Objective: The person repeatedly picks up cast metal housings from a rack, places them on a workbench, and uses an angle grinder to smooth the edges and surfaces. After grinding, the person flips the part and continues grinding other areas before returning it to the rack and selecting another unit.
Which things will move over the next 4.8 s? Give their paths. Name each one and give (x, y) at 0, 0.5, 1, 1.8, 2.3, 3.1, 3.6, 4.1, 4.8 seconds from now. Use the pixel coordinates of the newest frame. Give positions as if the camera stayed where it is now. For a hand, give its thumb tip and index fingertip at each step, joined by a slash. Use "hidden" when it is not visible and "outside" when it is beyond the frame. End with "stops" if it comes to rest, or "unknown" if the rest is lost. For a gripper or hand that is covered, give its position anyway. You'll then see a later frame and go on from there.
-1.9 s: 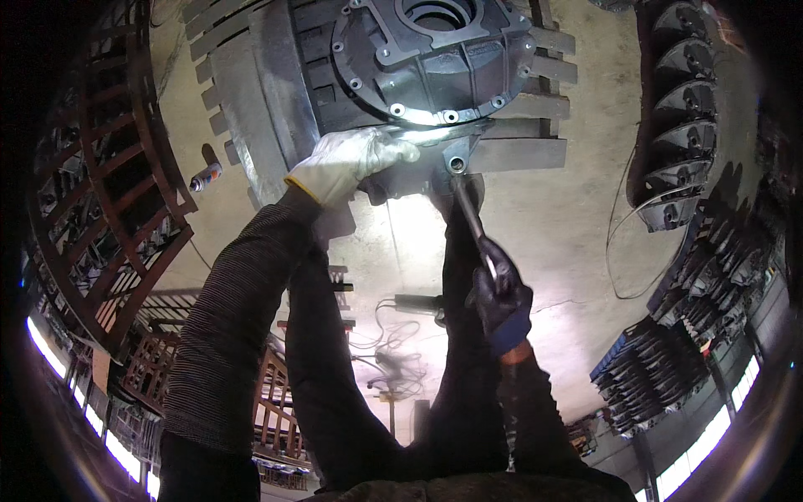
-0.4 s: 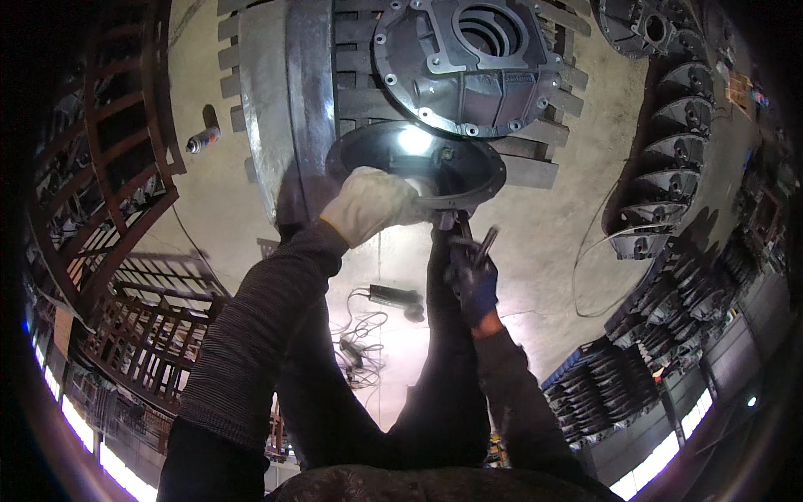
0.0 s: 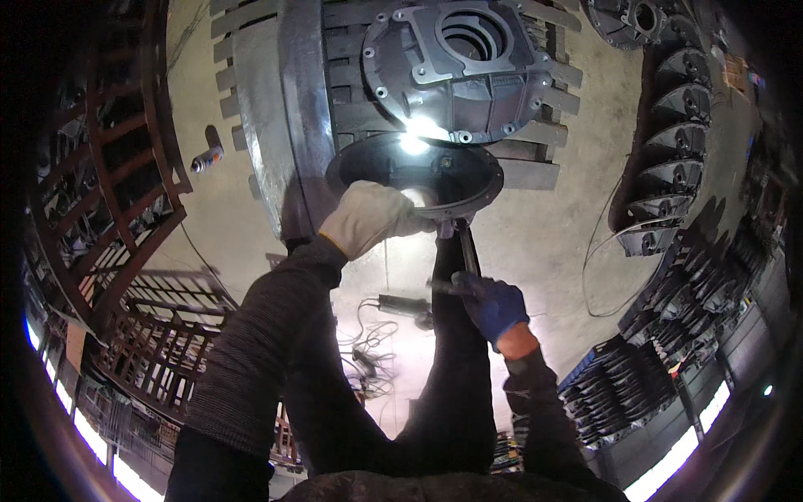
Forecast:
gray cast metal bell housing: (417, 179) (423, 179) (416, 185) (406, 306) (185, 424) (101, 404) (63, 383) (62, 387) (68, 367)
metal T-handle wrench: (470, 261) (547, 188) (515, 163) hidden hidden hidden hidden hidden hidden
left hand: (413, 220)/(396, 217) (415, 230)/(385, 220) (423, 229)/(395, 214) (359, 408)/(356, 395) (211, 486)/(211, 477) (113, 438)/(115, 428) unknown
right hand: (467, 294)/(455, 272) (551, 187)/(545, 182) (463, 211)/(461, 203) (446, 212)/(443, 195) (216, 410)/(219, 388) (86, 376)/(96, 369) (84, 377)/(63, 371) (76, 384)/(69, 369) (93, 380)/(92, 355)

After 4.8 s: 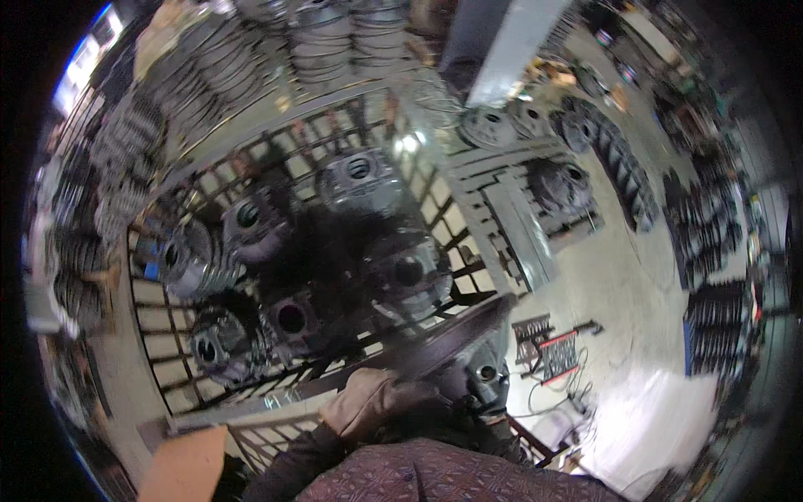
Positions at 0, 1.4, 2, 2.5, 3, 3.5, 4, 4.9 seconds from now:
gray cast metal bell housing: (452, 358) (394, 279) (368, 236) (355, 177) (361, 184) (362, 183) stops
left hand: (401, 399)/(402, 385) (252, 184)/(249, 172) (275, 128)/(270, 125) (273, 131)/(269, 127) (270, 131)/(266, 125) (270, 132)/(266, 125) (271, 132)/(267, 126) (265, 132)/(260, 123)
right hand: (491, 366)/(470, 357) (403, 292)/(404, 287) (368, 242)/(386, 239) (354, 185)/(363, 176) (369, 193)/(368, 183) (365, 191)/(364, 184) (361, 199)/(366, 194) (453, 186)/(467, 174)

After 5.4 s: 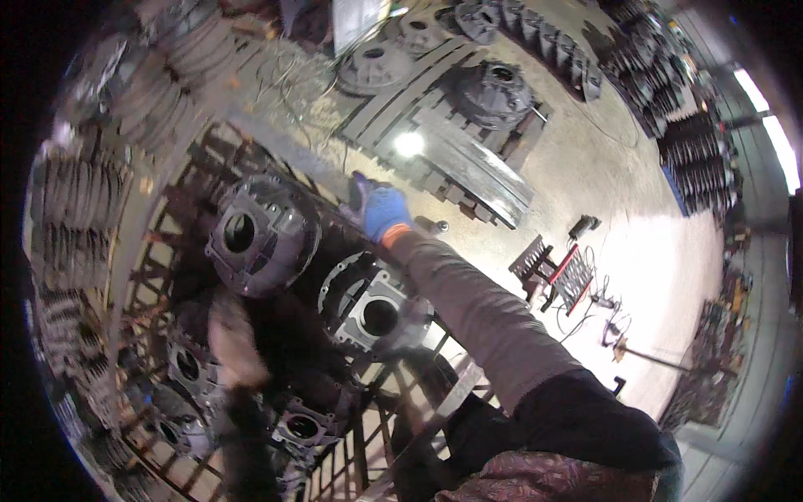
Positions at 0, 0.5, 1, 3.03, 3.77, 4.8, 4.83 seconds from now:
gray cast metal bell housing: (493, 94) (493, 94) (493, 94) (493, 94) (495, 93) (499, 129) (497, 135)
left hand: (236, 307)/(228, 294) (361, 430)/(355, 415) (460, 395)/(450, 389) (549, 236)/(547, 236) (621, 260)/(613, 262) (599, 290)/(594, 294) (594, 291)/(589, 296)
right hand: (343, 207)/(361, 177) (533, 399)/(530, 390) (536, 428)/(532, 426) (621, 195)/(618, 199) (514, 87)/(503, 78) (500, 130)/(496, 126) (501, 136)/(496, 130)

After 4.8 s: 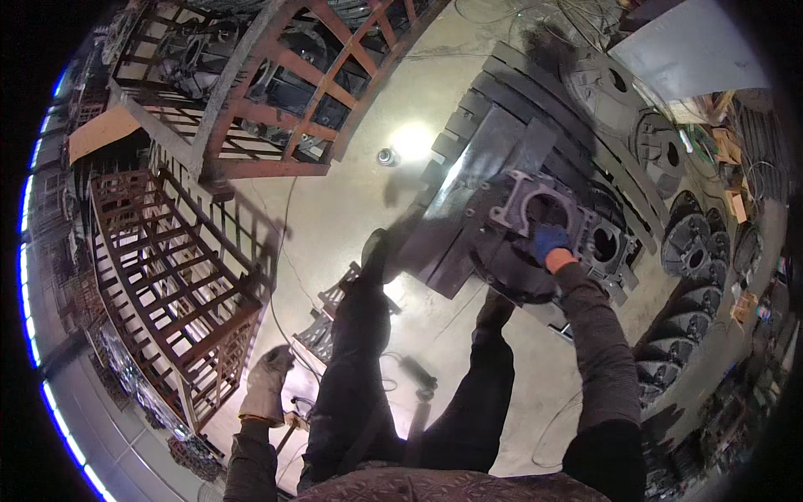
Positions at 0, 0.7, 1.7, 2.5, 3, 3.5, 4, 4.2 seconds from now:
gray cast metal bell housing: (527, 236) (456, 227) (457, 237) (457, 237) (457, 237) (457, 237) (452, 239) (457, 231)
corded angle grinder: (418, 374) hidden (430, 372) (410, 441) (427, 427) (451, 446) (482, 345) (469, 324)
left hand: (285, 357)/(287, 352) (311, 227)/(313, 212) (408, 393)/(425, 394) (409, 446)/(418, 448) (419, 444)/(425, 441) (321, 288)/(339, 270) (413, 240)/(423, 223) (447, 265)/(459, 244)
right hand: (526, 242)/(535, 237) (453, 251)/(461, 241) (427, 358)/(427, 355) (379, 452)/(401, 427) (415, 417)/(429, 416) (451, 448)/(465, 446) (460, 348)/(476, 350) (450, 330)/(468, 328)

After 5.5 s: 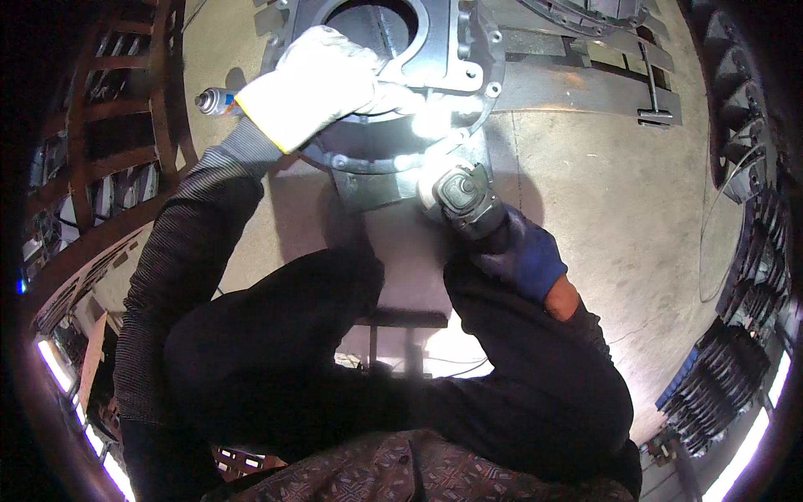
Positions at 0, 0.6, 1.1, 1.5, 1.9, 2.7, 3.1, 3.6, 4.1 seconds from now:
corded angle grinder: (472, 207) (476, 195) (473, 190) (479, 194) (476, 191) (478, 194) (474, 186) (486, 201) (474, 188)
left hand: (400, 99)/(359, 66) (428, 98)/(424, 65) (429, 97)/(445, 66) (420, 90)/(392, 61) (418, 93)/(404, 58) (411, 92)/(393, 64) (415, 95)/(402, 65) (420, 95)/(394, 62) (425, 97)/(450, 69)
right hand: (476, 256)/(491, 206) (474, 245)/(496, 190) (472, 238)/(497, 193) (475, 241)/(500, 195) (473, 241)/(499, 194) (474, 243)/(498, 198) (470, 237)/(497, 193) (482, 248)/(506, 207) (471, 237)/(499, 196)

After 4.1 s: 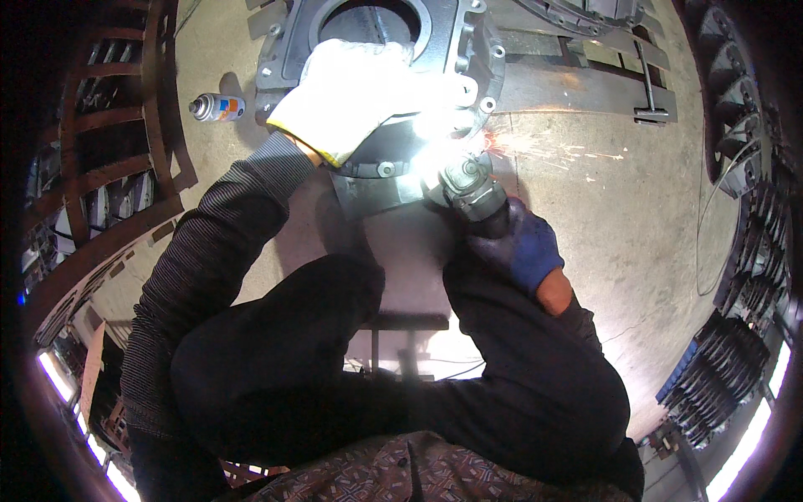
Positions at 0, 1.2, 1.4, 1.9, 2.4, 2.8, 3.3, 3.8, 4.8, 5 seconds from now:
corded angle grinder: (474, 191) (476, 193) (491, 203) (472, 190) (482, 196) (481, 201) (477, 196) (476, 196) (475, 192) (496, 208)
left hand: (426, 102)/(451, 72) (422, 93)/(391, 60) (419, 92)/(382, 66) (420, 97)/(387, 68) (432, 106)/(422, 66) (434, 109)/(410, 63) (426, 106)/(441, 73) (420, 92)/(391, 55) (414, 97)/(393, 65) (409, 95)/(389, 68)
right hand: (472, 240)/(499, 198) (473, 240)/(498, 201) (483, 249)/(508, 211) (472, 241)/(497, 198) (482, 245)/(504, 201) (478, 248)/(505, 202) (477, 247)/(503, 202) (478, 249)/(501, 204) (474, 246)/(500, 198) (487, 254)/(511, 214)

